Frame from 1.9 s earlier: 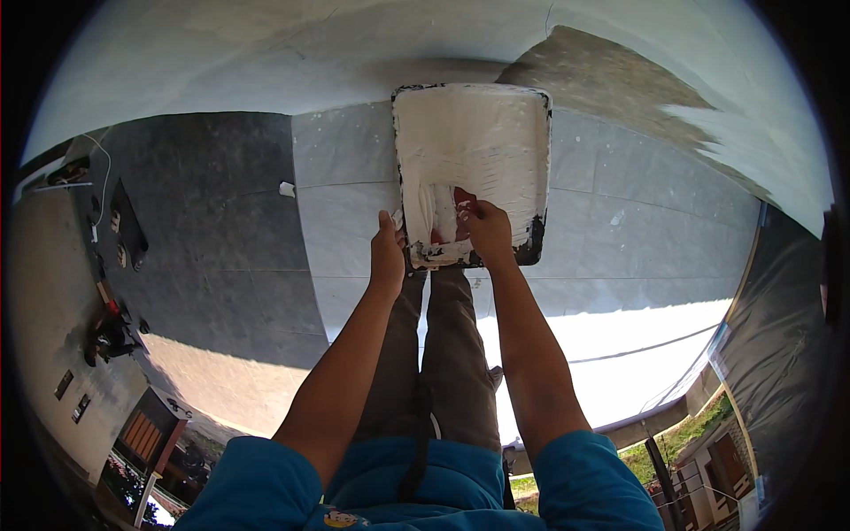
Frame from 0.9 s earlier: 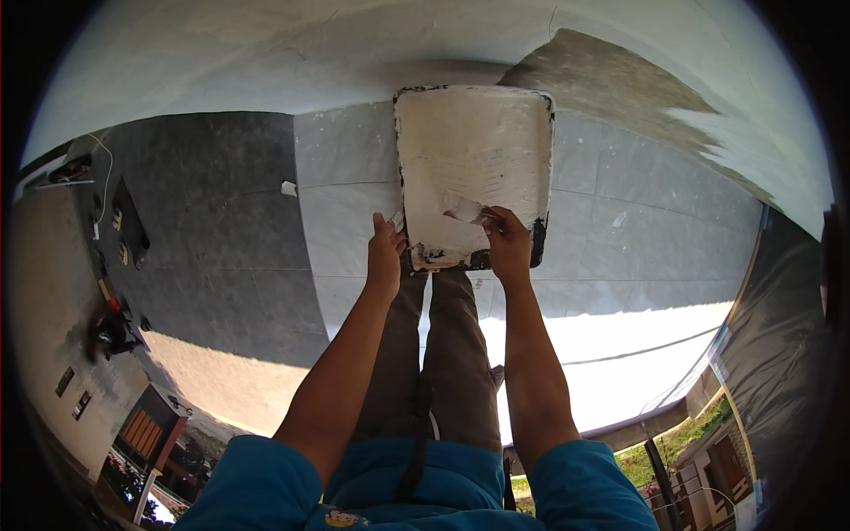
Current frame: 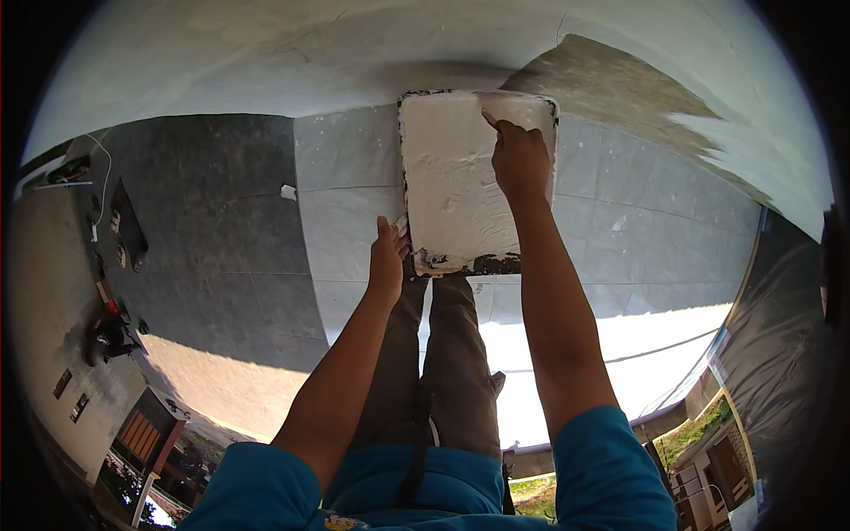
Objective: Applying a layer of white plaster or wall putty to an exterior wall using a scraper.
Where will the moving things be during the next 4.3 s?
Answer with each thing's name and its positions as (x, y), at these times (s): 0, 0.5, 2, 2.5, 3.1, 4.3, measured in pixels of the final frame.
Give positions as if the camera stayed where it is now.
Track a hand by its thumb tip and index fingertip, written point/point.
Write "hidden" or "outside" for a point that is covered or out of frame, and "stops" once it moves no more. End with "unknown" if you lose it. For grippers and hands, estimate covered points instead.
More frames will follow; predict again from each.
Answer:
red-handled scraper: (497, 118) (478, 153) (453, 141) (476, 159) (475, 132) (515, 138)
left hand: (378, 216)/(396, 223) (412, 240)/(403, 232) (407, 241)/(400, 213) (409, 245)/(401, 214) (410, 241)/(401, 212) (402, 242)/(402, 215)
right hand: (511, 140)/(503, 126) (486, 174)/(477, 157) (466, 157)/(449, 148) (489, 177)/(476, 158) (497, 148)/(483, 136) (521, 142)/(522, 142)

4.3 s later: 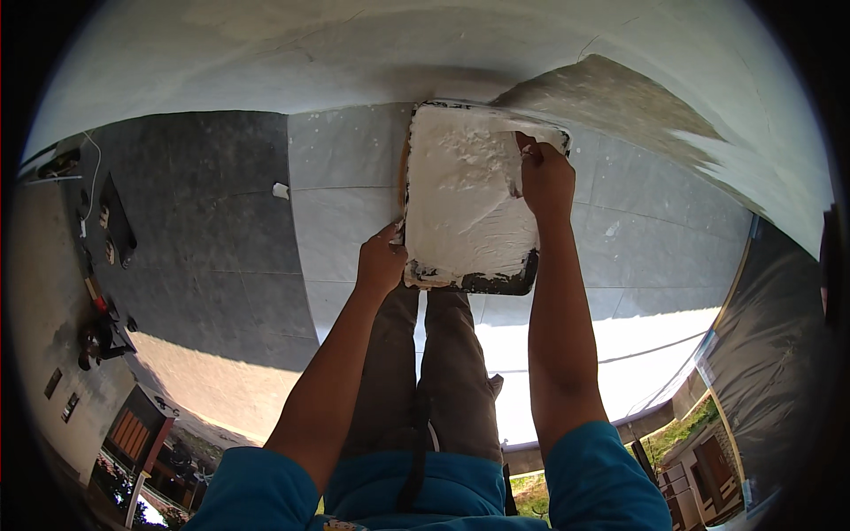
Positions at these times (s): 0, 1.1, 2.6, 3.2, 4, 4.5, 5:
red-handled scraper: (522, 149) (476, 162) (543, 157) (544, 156) (484, 127) (472, 120) (466, 131)
right hand: (528, 154)/(529, 152) (492, 183)/(482, 167) (539, 174)/(540, 161) (536, 174)/(536, 162) (489, 146)/(483, 130) (487, 139)/(472, 124) (482, 150)/(463, 138)

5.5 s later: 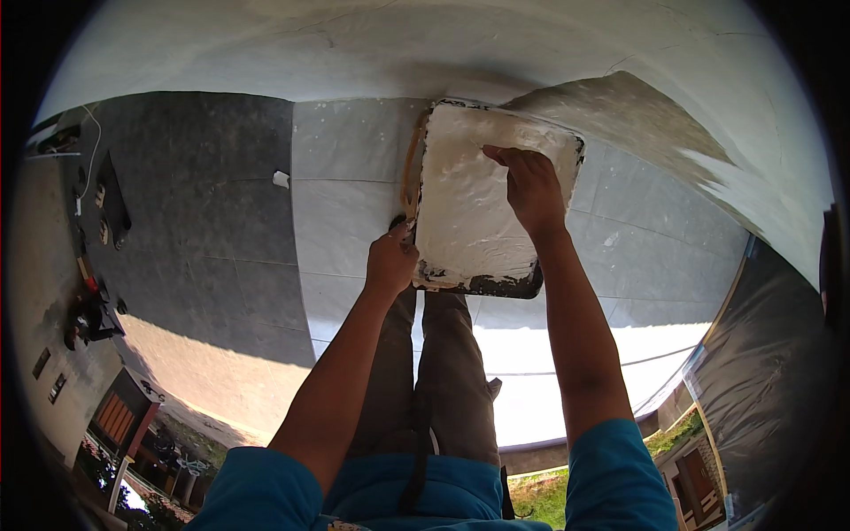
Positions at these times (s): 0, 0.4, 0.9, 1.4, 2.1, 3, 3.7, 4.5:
red-handled scraper: (495, 153) (483, 176) (490, 140) (495, 176) (487, 170) (529, 183) (531, 215) (544, 204)
right hand: (510, 168)/(492, 154) (494, 193)/(481, 180) (507, 153)/(499, 139) (499, 187)/(486, 174) (500, 186)/(486, 170) (537, 201)/(537, 189) (540, 221)/(542, 211) (542, 223)/(549, 214)

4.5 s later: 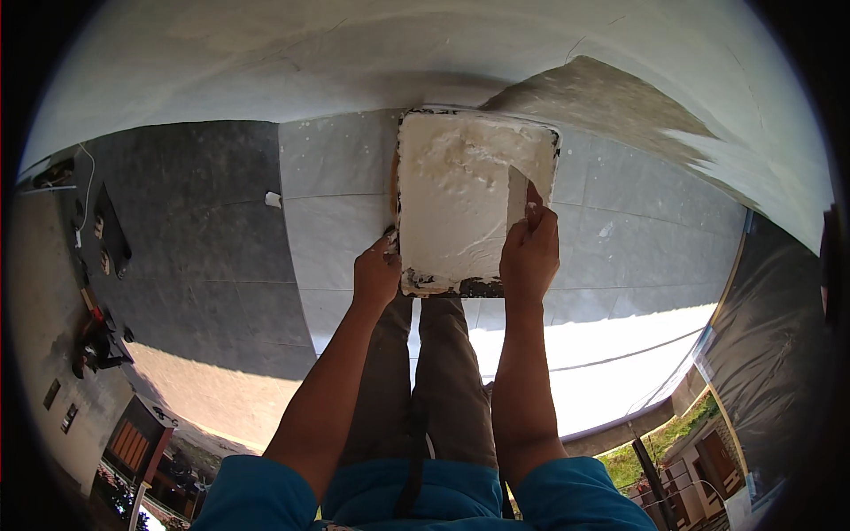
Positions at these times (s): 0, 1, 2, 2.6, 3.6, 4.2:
red-handled scraper: (523, 202) (526, 204) (451, 188) (450, 206) (484, 240) (444, 236)
right hand: (523, 221)/(529, 212) (536, 217)/(539, 213) (456, 196)/(458, 198) (461, 214)/(455, 213) (496, 252)/(496, 247) (450, 247)/(451, 243)

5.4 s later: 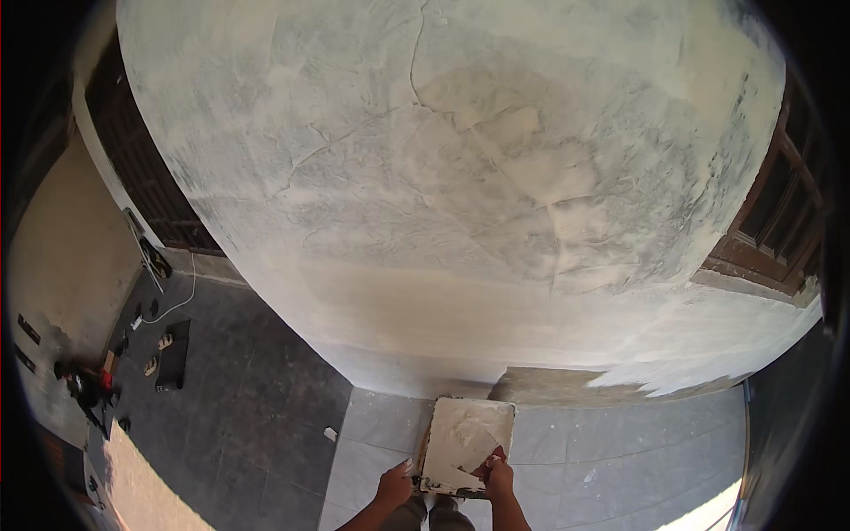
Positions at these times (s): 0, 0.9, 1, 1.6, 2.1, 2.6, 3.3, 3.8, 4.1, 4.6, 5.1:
red-handled scraper: (486, 467) (566, 62) (550, 7) (350, 153) (411, 70) (402, 13) (360, 99) (439, 106) outside (390, 119) (403, 287)
left hand: (405, 479)/(409, 461) (311, 91)/(314, 49) (300, 44)/(303, 1) outside outside unknown
right hand: (490, 461)/(486, 459) (602, 133)/(586, 116) (603, 49)/(589, 42) (369, 193)/(373, 145) (407, 129)/(402, 78) (401, 73)/(386, 23) (368, 139)/(351, 99) (446, 157)/(428, 105) outside (414, 181)/(394, 116) (414, 324)/(416, 291)

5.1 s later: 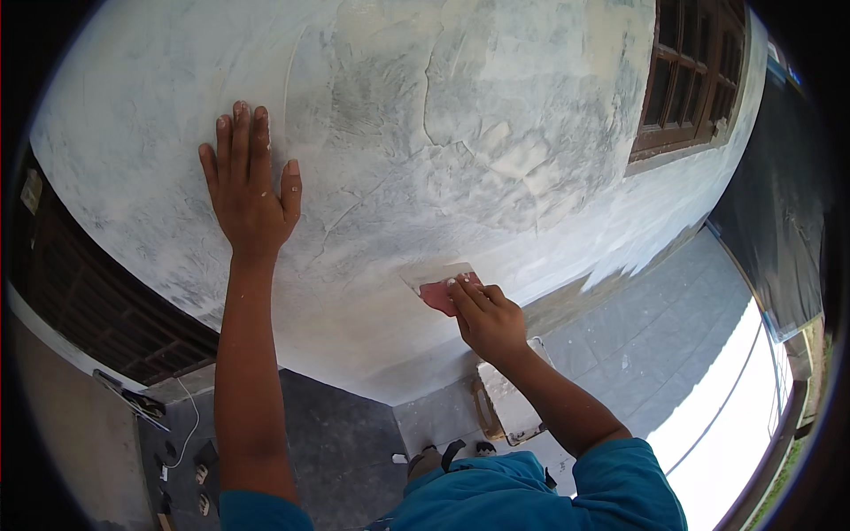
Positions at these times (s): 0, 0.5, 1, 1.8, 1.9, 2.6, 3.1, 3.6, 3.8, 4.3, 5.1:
red-handled scraper: (442, 287) (534, 413) (544, 413) (538, 404) (541, 398) (556, 395) (566, 250) (364, 168) (476, 110) (473, 109) (388, 207)
left hand: (286, 160)/(262, 112) (353, 281)/(332, 245) (315, 268)/(294, 238) (353, 273)/(322, 246) (353, 275)/(318, 247) (370, 283)/(342, 255) (353, 279)/(342, 242) (278, 246)/(255, 210) (279, 245)/(258, 211) (274, 250)/(256, 214) unknown
right hand: (464, 308)/(456, 283) (535, 417)/(533, 416) (551, 411)/(553, 416) (542, 408)/(539, 408) (548, 406)/(545, 404) (557, 401)/(556, 399) (577, 278)/(575, 265) (359, 222)/(370, 177) (453, 179)/(476, 141) (455, 178)/(475, 132) (384, 255)/(400, 215)

